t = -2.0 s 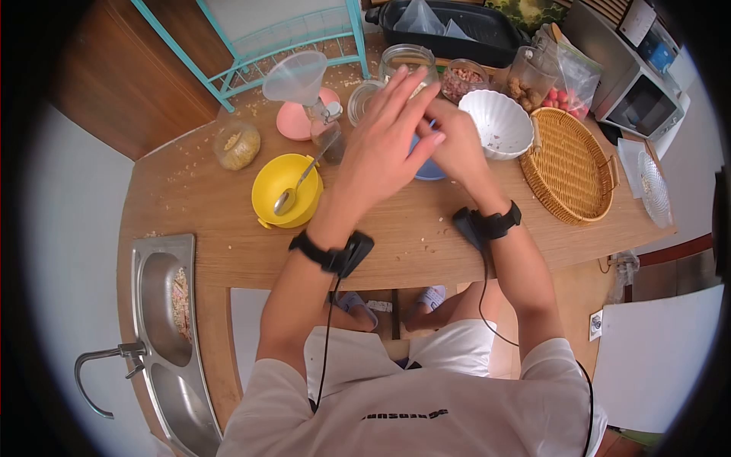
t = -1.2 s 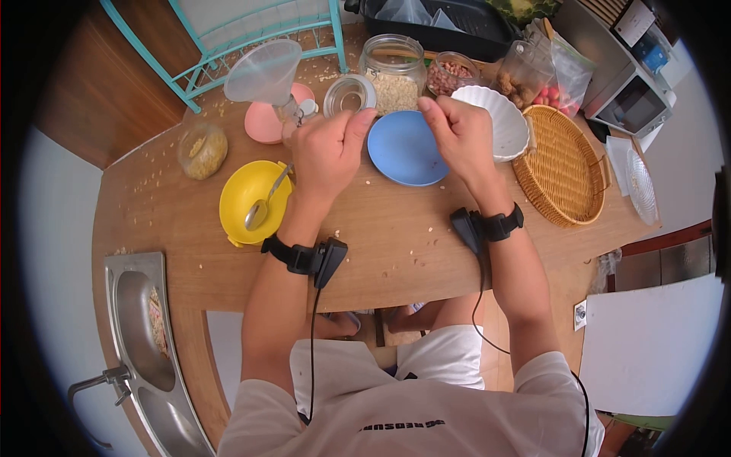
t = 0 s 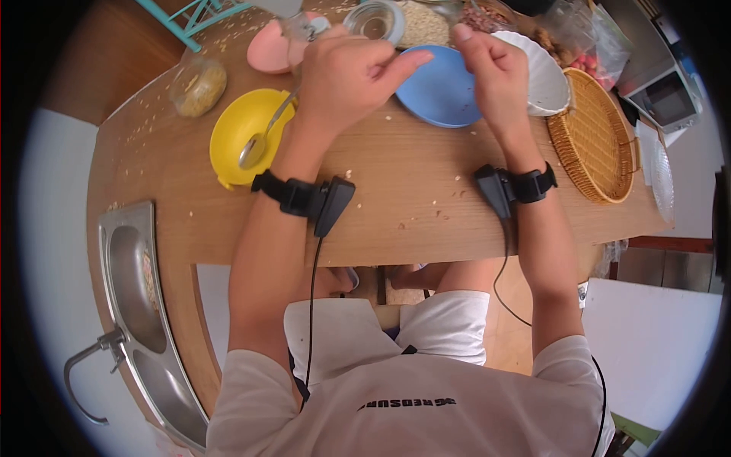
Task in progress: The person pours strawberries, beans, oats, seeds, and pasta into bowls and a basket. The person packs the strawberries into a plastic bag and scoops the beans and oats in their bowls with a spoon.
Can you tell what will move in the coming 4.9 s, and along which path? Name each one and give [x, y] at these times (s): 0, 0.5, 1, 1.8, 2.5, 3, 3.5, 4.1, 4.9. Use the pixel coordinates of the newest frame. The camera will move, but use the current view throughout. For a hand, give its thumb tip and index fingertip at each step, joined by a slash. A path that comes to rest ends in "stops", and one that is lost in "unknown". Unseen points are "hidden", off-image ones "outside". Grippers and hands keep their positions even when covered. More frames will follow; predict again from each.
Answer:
left hand: [414, 69]/[375, 70] [422, 65]/[434, 40] [408, 52]/[387, 48] [422, 46]/[412, 42] [420, 51]/[382, 53] [413, 41]/[392, 52] [434, 44]/[429, 35] [411, 140]/[399, 143] [402, 164]/[397, 148]
right hand: [454, 32]/[461, 65] [443, 32]/[431, 31] [444, 36]/[462, 63] [439, 42]/[447, 58] [442, 49]/[455, 63] [435, 58]/[450, 64] [454, 49]/[447, 32] [606, 57]/[600, 60] [612, 21]/[610, 27]

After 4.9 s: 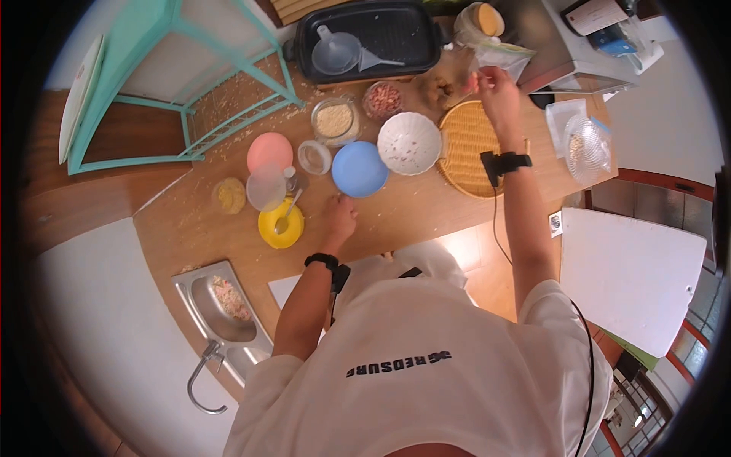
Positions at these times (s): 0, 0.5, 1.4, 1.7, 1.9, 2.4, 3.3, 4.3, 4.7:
clear zip plastic bag: [498, 66] [489, 69] [488, 78] [491, 85] [489, 86] [487, 86] [493, 86] [493, 88] [485, 99]
right hand: [482, 75]/[484, 73] [493, 52]/[497, 36] [495, 75]/[495, 71] [500, 90]/[499, 89] [496, 98]/[496, 101] [490, 99]/[489, 99] [504, 86]/[505, 86] [493, 98]/[499, 100] [498, 103]/[502, 103]

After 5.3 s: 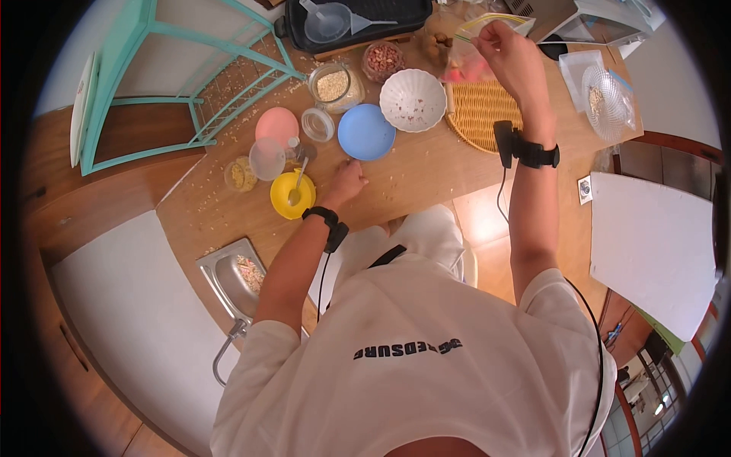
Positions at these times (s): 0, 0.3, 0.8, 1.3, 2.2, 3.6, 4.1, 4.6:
clear zip plastic bag: [474, 50] [446, 60] [415, 73] [434, 41] [518, 79] [529, 21] [499, 12] [477, 43]
left hand: [365, 182]/[358, 167] [376, 189]/[370, 178] [427, 111]/[401, 75] [448, 77]/[446, 59] [399, 165]/[400, 163] [395, 175]/[399, 173] [389, 169]/[392, 169] [389, 170]/[392, 172]
right hand: [480, 40]/[486, 38] [457, 53]/[465, 50] [418, 68]/[423, 64] [474, 72]/[453, 61] [539, 93]/[547, 70] [565, 38]/[567, 25] [521, 18]/[540, 11] [440, 52]/[439, 47]

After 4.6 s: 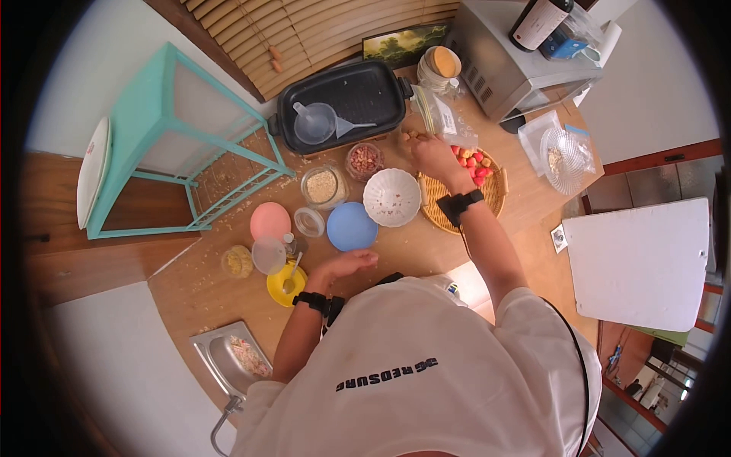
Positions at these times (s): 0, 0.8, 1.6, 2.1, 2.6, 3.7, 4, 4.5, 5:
tall clear plastic container: [411, 137] [392, 155] [380, 196] [407, 198] [422, 186] [419, 177] [410, 152] [403, 152] [411, 146]
left hand: [374, 261]/[377, 262] [349, 169]/[390, 172] [342, 192]/[374, 190] [379, 179]/[393, 186] [422, 172]/[406, 171] [394, 159]/[391, 163] [375, 166]/[389, 174] [359, 232]/[369, 241] [358, 241]/[357, 240]
right hand: [413, 153]/[412, 148] [408, 157]/[410, 148] [430, 212]/[426, 215] [450, 176]/[439, 178] [450, 167]/[433, 175] [452, 156]/[440, 169] [419, 155]/[419, 153] [412, 144]/[418, 150] [410, 155]/[415, 148]

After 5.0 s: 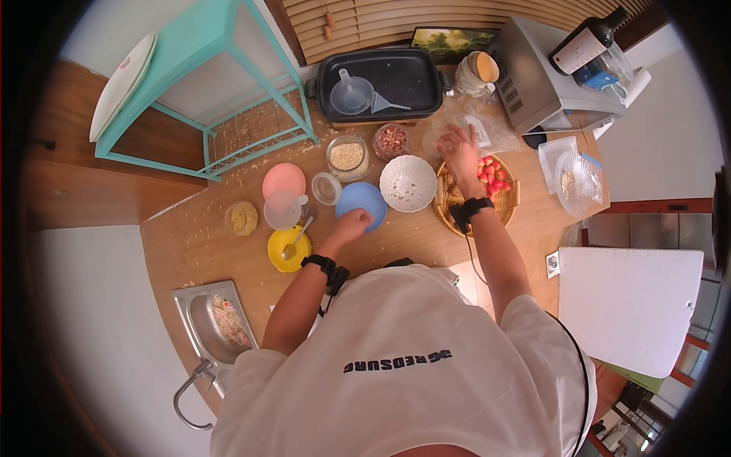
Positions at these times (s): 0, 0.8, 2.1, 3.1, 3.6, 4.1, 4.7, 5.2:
clear jar of red beans: [391, 141] [391, 141] [397, 170] [394, 181] [393, 178] [391, 174] stops
white scalloped bowl: [408, 184] [400, 198] [401, 204] stops
left hand: [371, 218]/[368, 217] [357, 227]/[349, 226] [378, 204]/[373, 186] [386, 196]/[384, 160] [386, 191]/[383, 156] [386, 188]/[383, 153] stops
right hand: [440, 143]/[445, 138] [407, 177]/[410, 165] [406, 177]/[402, 146] [407, 194]/[392, 163] [406, 192]/[391, 160] [407, 191]/[391, 157] stops

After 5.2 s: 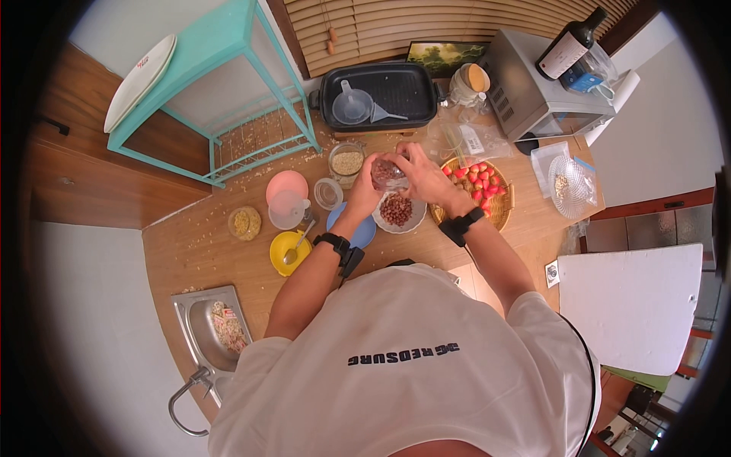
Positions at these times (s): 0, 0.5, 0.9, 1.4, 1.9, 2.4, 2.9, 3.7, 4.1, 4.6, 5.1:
clear jar of red beans: [388, 174] [388, 178] [388, 180] [397, 165] [400, 156] [396, 160] stops
left hand: [383, 186]/[379, 153] [382, 187]/[379, 156] [381, 191]/[379, 159] [380, 193]/[377, 163] [376, 202]/[374, 187] [367, 209]/[367, 199] [319, 244]/[324, 244] [274, 243]/[277, 249] [280, 243]/[283, 248] [285, 239]/[271, 237] [297, 232]/[285, 204]
right hand: [404, 189]/[387, 156] [403, 192]/[388, 161] [402, 192]/[389, 164] [406, 176]/[405, 145] [411, 148]/[410, 150] [402, 155]/[408, 164] [398, 162]/[413, 149] [343, 185]/[344, 174] [344, 185]/[344, 173] [347, 185]/[345, 175] [351, 186]/[345, 176]

